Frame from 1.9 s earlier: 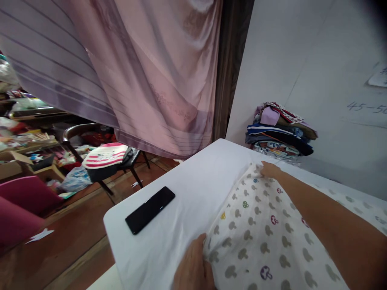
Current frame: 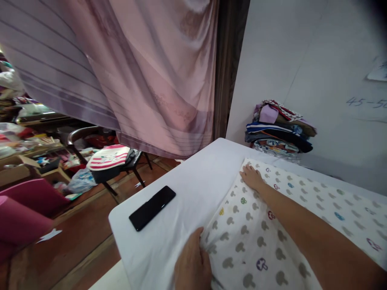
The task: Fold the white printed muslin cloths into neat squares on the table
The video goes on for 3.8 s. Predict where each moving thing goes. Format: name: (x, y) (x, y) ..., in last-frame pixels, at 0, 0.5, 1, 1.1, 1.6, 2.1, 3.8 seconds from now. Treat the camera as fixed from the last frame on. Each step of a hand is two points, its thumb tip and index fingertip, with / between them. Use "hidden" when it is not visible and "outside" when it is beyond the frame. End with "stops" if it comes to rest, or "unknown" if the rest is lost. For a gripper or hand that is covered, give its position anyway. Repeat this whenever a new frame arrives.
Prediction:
white mushroom-print muslin cloth: (311, 209) (377, 273) outside outside outside outside outside
left hand: (198, 251)/(201, 230) (198, 245)/(200, 226) (202, 244)/(203, 223) (203, 246)/(204, 223) outside outside outside
right hand: (242, 173)/(242, 169) (246, 221)/(245, 203) outside outside outside outside unknown

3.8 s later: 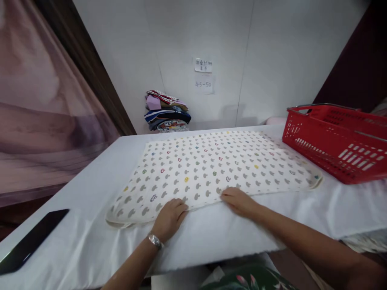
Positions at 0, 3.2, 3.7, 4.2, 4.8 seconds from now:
white mushroom-print muslin cloth: (212, 165) (199, 159) (194, 159) (185, 158) (179, 160)
left hand: (186, 210)/(189, 210) (112, 217)/(107, 220) (102, 225)/(104, 223) (109, 218)/(109, 210) (140, 205)/(131, 193)

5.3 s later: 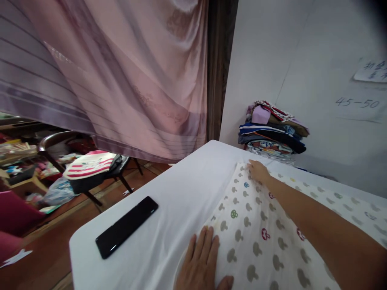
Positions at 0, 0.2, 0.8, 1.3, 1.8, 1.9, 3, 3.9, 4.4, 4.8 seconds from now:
white mushroom-print muslin cloth: (290, 234) (285, 231) (370, 270) (370, 270) (370, 270) (370, 270) (370, 270) outside outside outside
left hand: (225, 276)/(220, 238) (223, 278)/(219, 238) (224, 276)/(220, 238) (223, 274)/(220, 237) (222, 269)/(218, 235) (222, 268)/(217, 233) unknown
right hand: (249, 165)/(248, 163) (247, 166)/(246, 166) (244, 170)/(246, 165) (233, 169)/(238, 165) (248, 204)/(248, 191) (249, 206)/(249, 193) unknown

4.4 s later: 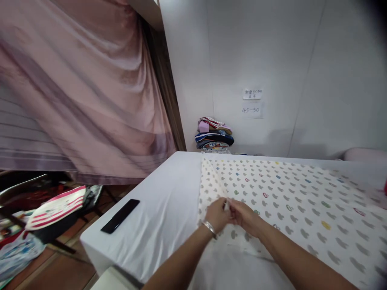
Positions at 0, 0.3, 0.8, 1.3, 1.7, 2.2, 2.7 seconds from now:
white mushroom-print muslin cloth: (281, 201) (277, 199) (292, 204) (334, 215) (320, 211) (323, 212) (313, 211)
left hand: (225, 211)/(227, 207) (221, 218)/(223, 212) (233, 213)/(236, 211) (331, 268)/(335, 250) (289, 234)/(294, 232) (289, 230)/(298, 228) (279, 241)/(288, 244)
right hand: (230, 201)/(226, 205) (224, 212)/(226, 215) (347, 190)/(337, 184) outside outside unknown

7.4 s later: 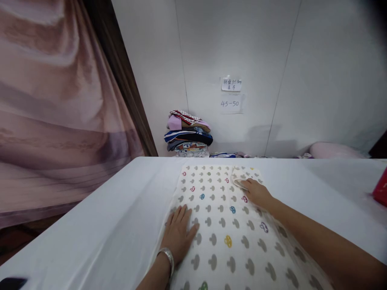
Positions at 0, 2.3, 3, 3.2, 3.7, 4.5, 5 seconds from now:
left hand: (195, 225)/(191, 210) (178, 173)/(178, 177) (182, 174)/(178, 173) (182, 175)/(178, 173) (184, 173)/(183, 173) (192, 171)/(190, 166) (200, 179)/(195, 173)

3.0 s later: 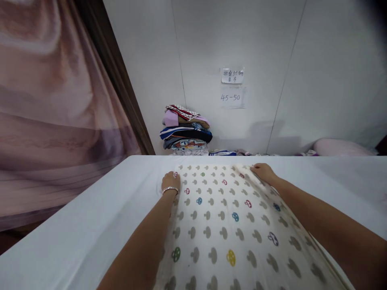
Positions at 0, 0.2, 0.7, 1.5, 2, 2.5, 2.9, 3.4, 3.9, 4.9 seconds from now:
white mushroom-print muslin cloth: (231, 227) (231, 228) (233, 227) (233, 228) (233, 225) (233, 225) (233, 225) (233, 225) (233, 225) (241, 231)
left hand: (178, 175)/(173, 173) (178, 176)/(174, 173) (180, 173)/(179, 174) (189, 171)/(187, 165) (198, 180)/(192, 173) (197, 205)/(192, 191) outside/(181, 258) outside outside outside
right hand: (249, 169)/(251, 174) (257, 172)/(258, 173) (267, 166)/(268, 165) (266, 167)/(269, 162) (255, 179)/(256, 172) (266, 206)/(265, 192) outside/(303, 267) outside outside outside

